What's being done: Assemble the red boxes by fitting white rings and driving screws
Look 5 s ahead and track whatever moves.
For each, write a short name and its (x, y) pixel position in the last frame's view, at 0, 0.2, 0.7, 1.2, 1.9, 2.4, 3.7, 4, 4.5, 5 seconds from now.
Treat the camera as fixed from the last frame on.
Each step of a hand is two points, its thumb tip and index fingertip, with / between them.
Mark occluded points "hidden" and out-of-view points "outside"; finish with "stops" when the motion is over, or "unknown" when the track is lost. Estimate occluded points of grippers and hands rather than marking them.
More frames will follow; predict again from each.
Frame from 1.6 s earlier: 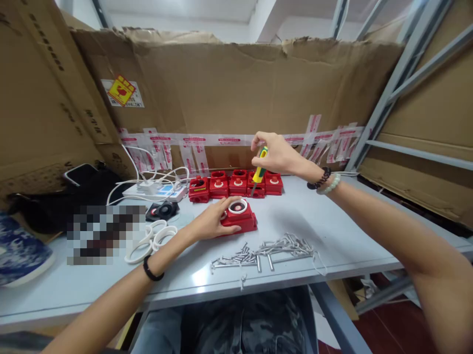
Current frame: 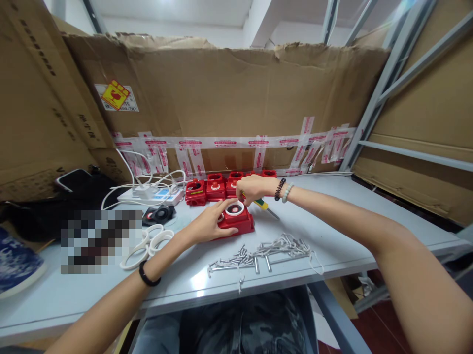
green and yellow screwdriver: (265, 206) (264, 203) (277, 246) (256, 194) (238, 198) (240, 198) (234, 206) (231, 206) (229, 205) (233, 204)
left hand: (238, 230)/(239, 202) (237, 230)/(239, 202) (237, 231)/(239, 201) (225, 233)/(236, 199) (237, 237)/(232, 194) (237, 239)/(232, 193) (238, 238)/(233, 199) (237, 236)/(236, 200) (236, 236)/(235, 202) (236, 237)/(234, 198)
right hand: (248, 205)/(242, 203) (248, 202)/(245, 200) (251, 251)/(251, 242) (245, 164)/(253, 171) (228, 173)/(236, 181) (232, 173)/(239, 181) (214, 180)/(228, 175) (227, 201)/(220, 192) (214, 190)/(221, 189) (229, 190)/(217, 182)

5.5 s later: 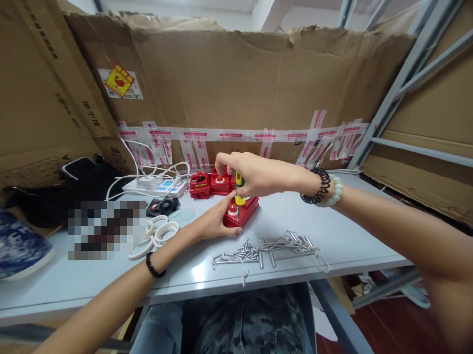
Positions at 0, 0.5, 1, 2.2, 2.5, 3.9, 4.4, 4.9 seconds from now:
green and yellow screwdriver: (240, 197) (241, 200) (238, 198) (238, 198) (240, 197) (268, 192) (274, 188) (268, 186)
left hand: (241, 231)/(239, 192) (243, 224)/(239, 195) (242, 223)/(239, 203) (243, 223)/(238, 205) (242, 223)/(239, 202) (239, 217)/(239, 217) (245, 226)/(240, 225) (233, 224)/(235, 196)
right hand: (240, 190)/(223, 179) (237, 184)/(222, 172) (236, 184)/(222, 164) (234, 194)/(229, 184) (236, 192)/(230, 182) (271, 180)/(273, 168) (278, 177)/(285, 168) (271, 167)/(278, 164)

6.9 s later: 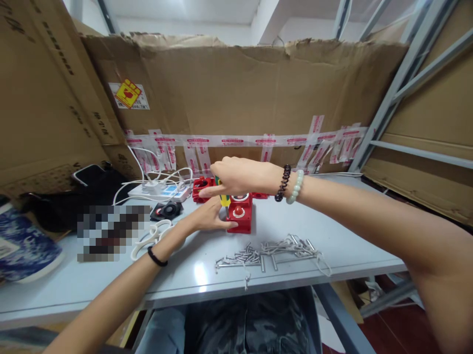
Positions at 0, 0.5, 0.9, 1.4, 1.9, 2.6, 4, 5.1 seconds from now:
green and yellow screwdriver: (225, 199) (228, 199) (226, 202) (228, 199) (228, 199) (233, 199) (230, 199) (272, 183)
left hand: (235, 224)/(238, 199) (236, 225)/(242, 197) (236, 225)/(240, 203) (237, 226)/(240, 199) (236, 225)/(240, 199) (236, 225)/(240, 196) (236, 225)/(241, 197) (230, 217)/(230, 218)
right hand: (205, 192)/(219, 184) (217, 190)/(222, 178) (216, 196)/(211, 180) (221, 186)/(214, 178) (227, 189)/(212, 178) (218, 186)/(223, 175) (228, 193)/(214, 176) (275, 180)/(282, 166)

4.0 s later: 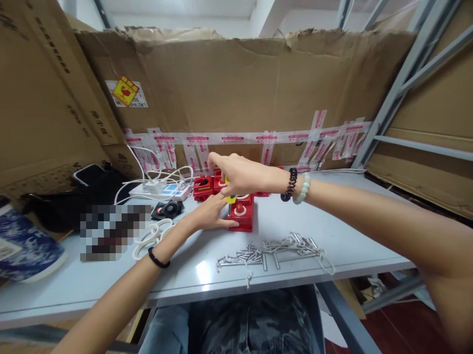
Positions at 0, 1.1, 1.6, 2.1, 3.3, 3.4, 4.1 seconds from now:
green and yellow screwdriver: (231, 198) (273, 180) (273, 180) (273, 181) (293, 191) (293, 196) (262, 196)
red box cover: (241, 210) (242, 207) (242, 207) (242, 207) (241, 192) (235, 183) (205, 166)
white ring: hidden (242, 192) (242, 192) (242, 192) (238, 185) (230, 177) (197, 161)
black insert with red center: hidden hidden hidden hidden hidden (245, 194) (232, 195)
left hand: (237, 223)/(242, 195) (231, 216)/(231, 216) (232, 214)/(228, 217) (240, 227)/(239, 228) (244, 202)/(235, 177) (238, 193)/(227, 171) (210, 175)/(194, 156)
right hand: (229, 191)/(214, 174) (277, 178)/(283, 163) (278, 176)/(285, 163) (276, 175)/(285, 163) (285, 167)/(289, 165) (273, 172)/(276, 173) (228, 189)/(232, 193)

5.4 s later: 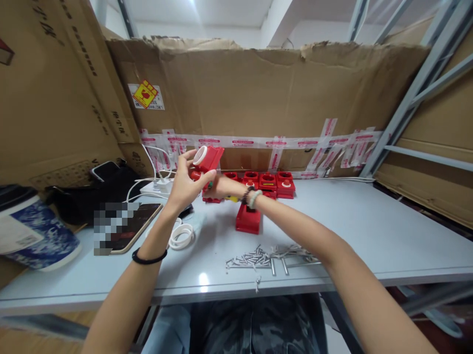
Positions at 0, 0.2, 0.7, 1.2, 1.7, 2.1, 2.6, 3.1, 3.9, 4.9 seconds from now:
green and yellow screwdriver: (233, 198) (274, 195) (296, 214) (289, 219) (280, 205) (271, 210) (285, 194) (284, 193) (277, 201) (282, 196)
red box cover: (207, 161) (223, 167) (261, 205) (261, 215) (256, 200) (250, 204) (262, 189) (262, 188) (255, 198) (260, 192)
white ring: (200, 155) (215, 161) (253, 194) (249, 202) (245, 196) (237, 196) (252, 189) (252, 189) (243, 195) (246, 191)
black insert with red center: (202, 204) (191, 206) stops
left hand: (214, 174)/(198, 152) (230, 181)/(215, 155) (256, 202)/(254, 183) (252, 213)/(246, 197) (245, 195)/(244, 199) (236, 180)/(243, 195) (254, 201)/(253, 176) (251, 203)/(251, 176) (246, 189)/(241, 203) (246, 196)/(246, 182)
right hand: (204, 192)/(209, 190) (235, 180)/(236, 174) (263, 189)/(264, 195) (257, 203)/(256, 200) (251, 225)/(258, 180) (260, 208)/(247, 191) (261, 210)/(265, 172) (260, 209)/(263, 172) (256, 216)/(253, 180) (260, 215)/(262, 176)

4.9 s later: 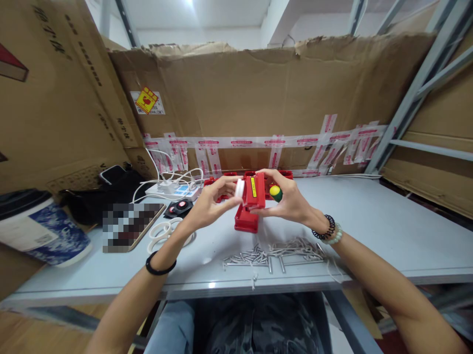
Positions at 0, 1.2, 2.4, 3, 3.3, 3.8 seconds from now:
green and yellow screwdriver: (276, 194) (280, 188) (301, 225) stops
red box cover: (253, 191) (246, 190) (247, 217) (253, 198) (259, 194) (261, 191)
red box base: (247, 219) (247, 219) (246, 233) (247, 227) stops
white ring: (239, 190) hidden hidden hidden hidden (184, 231)
left hand: (239, 195)/(241, 181) (252, 203)/(245, 174) (246, 233)/(254, 199) (257, 216)/(252, 178) (223, 209)/(223, 194) (191, 237)/(192, 221)
right hand: (253, 214)/(256, 175) (263, 198)/(266, 188) (270, 236)/(260, 202) (257, 215)/(254, 186) (260, 198)/(258, 181) (263, 193)/(261, 175)

